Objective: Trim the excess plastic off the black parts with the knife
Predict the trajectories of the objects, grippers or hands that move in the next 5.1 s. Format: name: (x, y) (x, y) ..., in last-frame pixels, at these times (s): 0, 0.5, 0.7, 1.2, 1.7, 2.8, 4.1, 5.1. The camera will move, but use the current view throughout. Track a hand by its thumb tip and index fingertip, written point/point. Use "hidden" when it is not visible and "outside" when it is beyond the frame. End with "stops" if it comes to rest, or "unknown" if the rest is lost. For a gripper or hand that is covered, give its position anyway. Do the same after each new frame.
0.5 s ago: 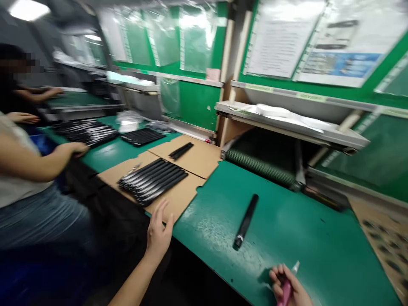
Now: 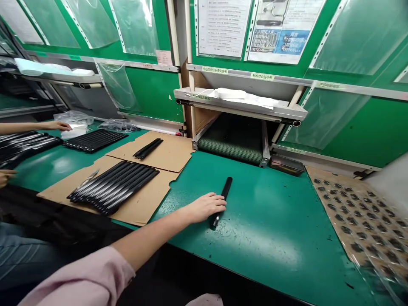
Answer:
long black plastic part: (221, 202) (220, 187) (203, 209) (200, 224) (202, 223) (200, 211) (190, 200) (183, 203)
pink-handled craft knife: (249, 240) (242, 229) (238, 224) (222, 221) (230, 224) (232, 214) (217, 241) (213, 243)
left hand: (217, 209)/(227, 212) (224, 199)/(228, 188) (208, 219)/(215, 205) (203, 232)/(216, 218) (215, 233)/(218, 215) (209, 221)/(211, 208) (200, 200)/(195, 191) (188, 192)/(189, 189)

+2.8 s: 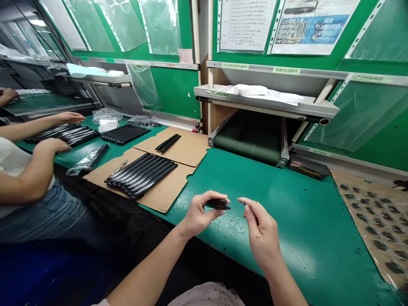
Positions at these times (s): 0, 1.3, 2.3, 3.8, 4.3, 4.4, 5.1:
long black plastic part: (217, 204) (207, 192) (200, 195) (195, 194) (198, 195) (200, 193) (206, 201)
pink-handled craft knife: (249, 209) (234, 233) (230, 235) (232, 240) (234, 230) (230, 234) (240, 234)
left hand: (226, 213)/(228, 201) (217, 193)/(212, 184) (206, 184)/(206, 183) (197, 183)/(199, 183) (200, 183)/(207, 197) (198, 182)/(205, 196) (212, 190)/(211, 206)
right hand: (246, 208)/(238, 200) (198, 250)/(216, 236) (200, 248)/(218, 255) (213, 237)/(209, 226) (222, 223)/(225, 221) (219, 230)/(224, 231) (221, 226)/(222, 232)

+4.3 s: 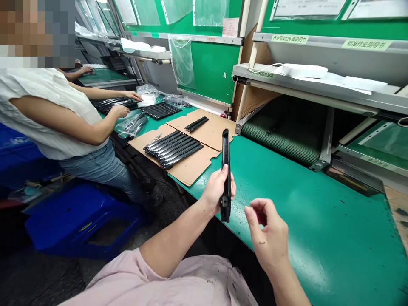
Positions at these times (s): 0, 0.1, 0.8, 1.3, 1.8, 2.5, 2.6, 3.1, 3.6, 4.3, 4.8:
long black plastic part: (226, 175) (228, 174) (233, 182) (235, 180) (225, 172) (229, 184) (228, 185) (193, 164) (165, 193) (223, 179) (231, 185)
pink-handled craft knife: (260, 217) (255, 219) (268, 222) (262, 229) (244, 247) (248, 227) (247, 226) (242, 215) (234, 215) (245, 225) (249, 225)
left hand: (231, 163)/(235, 179) (231, 161)/(233, 177) (244, 172)/(238, 188) (244, 170)/(237, 186) (227, 158)/(236, 160) (245, 171)/(231, 180) (244, 171)/(230, 181) (206, 158)/(202, 169) (210, 183)/(202, 187) (221, 159)/(238, 165) (235, 166)/(245, 174)
right hand: (248, 206)/(251, 206) (244, 212)/(248, 215) (249, 209)/(248, 215) (241, 215)/(249, 234) (246, 220)/(234, 221) (235, 223)/(230, 211) (234, 223)/(230, 210) (232, 207)/(229, 200) (222, 207)/(219, 200) (233, 215)/(233, 235) (234, 218)/(230, 214)

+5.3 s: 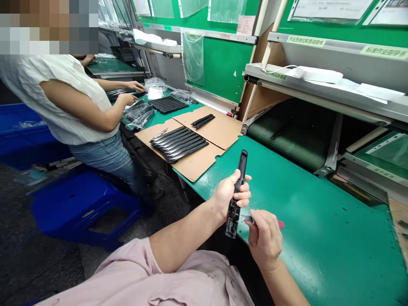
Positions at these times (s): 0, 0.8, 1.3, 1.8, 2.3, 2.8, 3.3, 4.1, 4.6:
long black plastic part: (237, 193) (235, 179) (240, 192) (237, 188) (243, 197) (250, 207) (248, 187) (249, 194) (249, 188)
pink-handled craft knife: (261, 221) (254, 231) (264, 225) (262, 224) (269, 206) (309, 173) (291, 210) (291, 218) (289, 222)
left hand: (238, 171)/(249, 178) (240, 164)/(247, 172) (246, 167)/(250, 179) (241, 163)/(246, 176) (250, 170)/(253, 182) (265, 200)/(259, 208) (258, 195)/(247, 194) (258, 195)/(250, 198) (262, 194)/(250, 196)
right hand: (250, 220)/(249, 213) (254, 223)/(243, 221) (231, 222)/(243, 226) (254, 214)/(248, 206) (260, 201)/(260, 193) (308, 164)/(294, 163) (278, 203)/(271, 207) (259, 224)/(276, 220) (260, 230)/(280, 230)

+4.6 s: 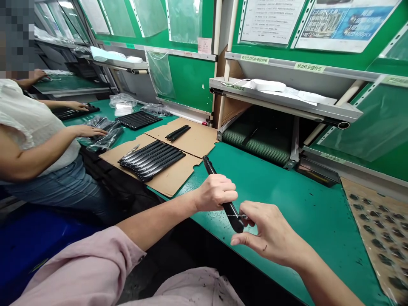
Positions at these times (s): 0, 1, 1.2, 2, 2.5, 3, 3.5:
long black plastic part: (222, 194) (217, 220) (211, 229) (226, 187) (206, 182) (188, 167) (200, 170)
pink-handled craft knife: (255, 220) (264, 207) (264, 212) (248, 224) (237, 220) (240, 223) (252, 216)
left hand: (234, 198)/(224, 201) (230, 218)/(230, 210) (229, 219)/(229, 211) (219, 166)/(221, 164) (206, 162)/(212, 170) (208, 178)/(204, 170) (219, 192)/(216, 182)
right hand: (229, 234)/(250, 230) (232, 198)/(243, 200) (230, 199)/(242, 207) (228, 214)/(229, 218) (201, 231)/(222, 225) (220, 219)/(219, 219) (223, 217)/(225, 218)

